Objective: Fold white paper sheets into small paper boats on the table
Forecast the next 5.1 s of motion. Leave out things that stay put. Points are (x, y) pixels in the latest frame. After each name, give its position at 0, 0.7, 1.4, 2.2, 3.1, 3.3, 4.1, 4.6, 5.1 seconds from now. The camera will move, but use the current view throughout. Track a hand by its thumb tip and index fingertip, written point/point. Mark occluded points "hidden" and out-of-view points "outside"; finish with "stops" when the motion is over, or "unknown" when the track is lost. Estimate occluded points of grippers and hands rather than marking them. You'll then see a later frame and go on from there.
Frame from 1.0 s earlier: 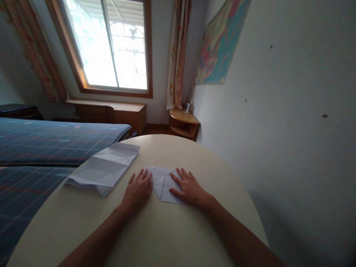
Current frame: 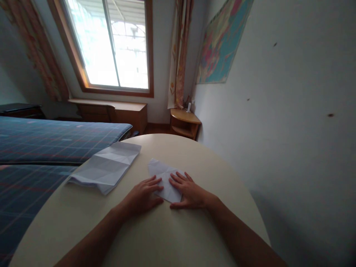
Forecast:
left hand: (159, 200)/(164, 189) (160, 195)/(163, 191) (160, 194)/(164, 194) (159, 190)/(167, 184) (157, 192)/(163, 179) (159, 191)/(162, 180) (162, 193)/(164, 182) stops
right hand: (171, 211)/(168, 179) (176, 212)/(169, 188) (175, 187)/(173, 188) (175, 179)/(174, 174) (163, 195)/(163, 178) (165, 194)/(162, 179) (163, 198)/(166, 180) (160, 209)/(165, 186) (170, 197)/(180, 181)

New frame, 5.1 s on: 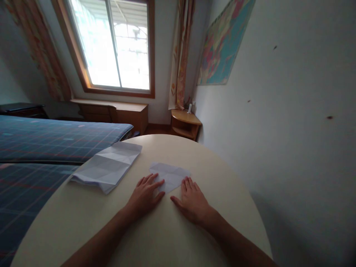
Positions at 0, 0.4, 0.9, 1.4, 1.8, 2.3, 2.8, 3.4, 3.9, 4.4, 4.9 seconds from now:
small folded white paper boat: (169, 177) (168, 176) (171, 180) (165, 191) (168, 204) (172, 199) (168, 194) (167, 187) (167, 185) (168, 189) (169, 188)
left hand: (162, 192)/(164, 181) (162, 192)/(164, 181) (159, 195)/(165, 186) (155, 184)/(158, 174) (158, 191)/(165, 181) (163, 195)/(169, 192) (162, 194)/(167, 185) (164, 201)/(167, 191) (161, 196)/(166, 193) (156, 186)/(164, 179) (160, 194)/(170, 191)
right hand: (171, 197)/(181, 181) (169, 202)/(177, 184) (168, 199)/(164, 183) (164, 219)/(155, 198) (168, 209)/(162, 189) (171, 198)/(172, 182) (167, 202)/(171, 180) (171, 201)/(172, 186) (173, 194)/(167, 190) (176, 185)/(175, 183) (177, 184)/(174, 179)

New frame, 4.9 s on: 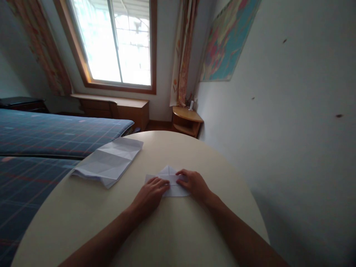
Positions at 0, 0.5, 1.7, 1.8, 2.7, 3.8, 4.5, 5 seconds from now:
left hand: (161, 190)/(171, 187) (165, 194)/(173, 182) (165, 194)/(170, 182) (164, 194)/(170, 182) (159, 187)/(156, 176) (166, 190)/(165, 176) (167, 196)/(173, 182) (171, 197)/(174, 182)
right hand: (179, 181)/(176, 175) (182, 177)/(176, 173) (172, 186)/(169, 181) (172, 187)/(169, 183) (171, 187)/(179, 172) (174, 187)/(178, 173) (173, 183)/(171, 173) (175, 181)/(175, 168)

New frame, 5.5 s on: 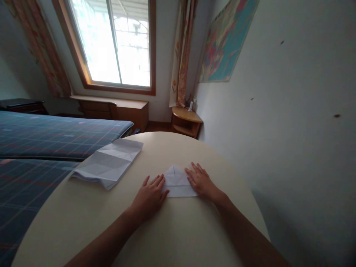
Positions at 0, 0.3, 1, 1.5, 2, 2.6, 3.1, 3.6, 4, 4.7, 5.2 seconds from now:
small folded white paper boat: (176, 185) (169, 188) (167, 199) (165, 193) (170, 186) (171, 178) (172, 184) (169, 188) (172, 190) (174, 187) (171, 186)
left hand: (167, 190)/(168, 180) (163, 186)/(162, 177) (165, 191)/(167, 185) (173, 198)/(168, 188) (169, 203)/(173, 190) (160, 182)/(163, 183) (156, 180)/(154, 174) (157, 186)/(156, 180) (166, 193)/(173, 186) (164, 193)/(170, 181) (153, 188)/(155, 176)
right hand: (188, 178)/(185, 169) (181, 187)/(178, 179) (182, 184)/(177, 180) (182, 185)/(177, 179) (181, 188)/(171, 184) (182, 179)/(179, 178) (186, 176)/(186, 170) (170, 186)/(169, 172) (172, 184)/(169, 176) (168, 195)/(168, 179) (170, 192)/(168, 178)

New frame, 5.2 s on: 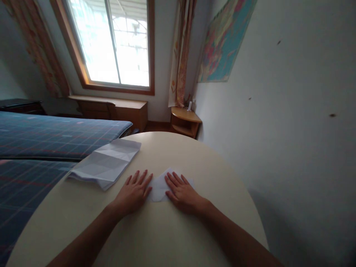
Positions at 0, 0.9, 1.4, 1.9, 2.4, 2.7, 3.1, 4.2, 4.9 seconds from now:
left hand: (150, 188)/(152, 176) (149, 187)/(147, 181) (148, 183)/(149, 178) (147, 185)/(150, 176) (149, 185)/(152, 179) (151, 185)/(153, 184) (152, 187)/(155, 190) (146, 199)/(152, 202) (150, 195)/(152, 196)
right hand: (166, 192)/(165, 178) (168, 194)/(161, 182) (169, 195)/(158, 186) (168, 195)/(157, 189) (168, 195)/(156, 191) (168, 195)/(156, 191) (168, 195)/(156, 189) (155, 203)/(156, 182) (159, 199)/(160, 179)

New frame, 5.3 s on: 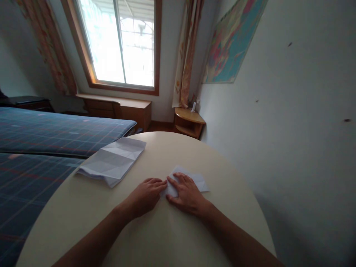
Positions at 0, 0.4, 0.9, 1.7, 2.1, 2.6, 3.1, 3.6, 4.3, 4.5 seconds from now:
small folded white paper boat: (181, 183) (183, 183) (178, 182) (178, 183) (178, 182) (178, 182) (178, 182) (175, 182) (171, 180) (170, 180)
left hand: (157, 192)/(170, 185) (161, 194)/(172, 187) (161, 190)/(162, 193) (162, 193)/(163, 195) (162, 193)/(163, 194) (162, 194)/(163, 194) (163, 194)/(163, 193) (162, 191)/(161, 191) (162, 191)/(158, 185) (162, 190)/(158, 183)
right hand: (167, 197)/(167, 178) (171, 198)/(169, 182) (195, 177)/(197, 172) (191, 177)/(193, 172) (192, 177)/(195, 172) (192, 178)/(194, 171) (190, 178)/(193, 172) (188, 177)/(189, 175) (183, 183)/(183, 181) (176, 191)/(181, 180)

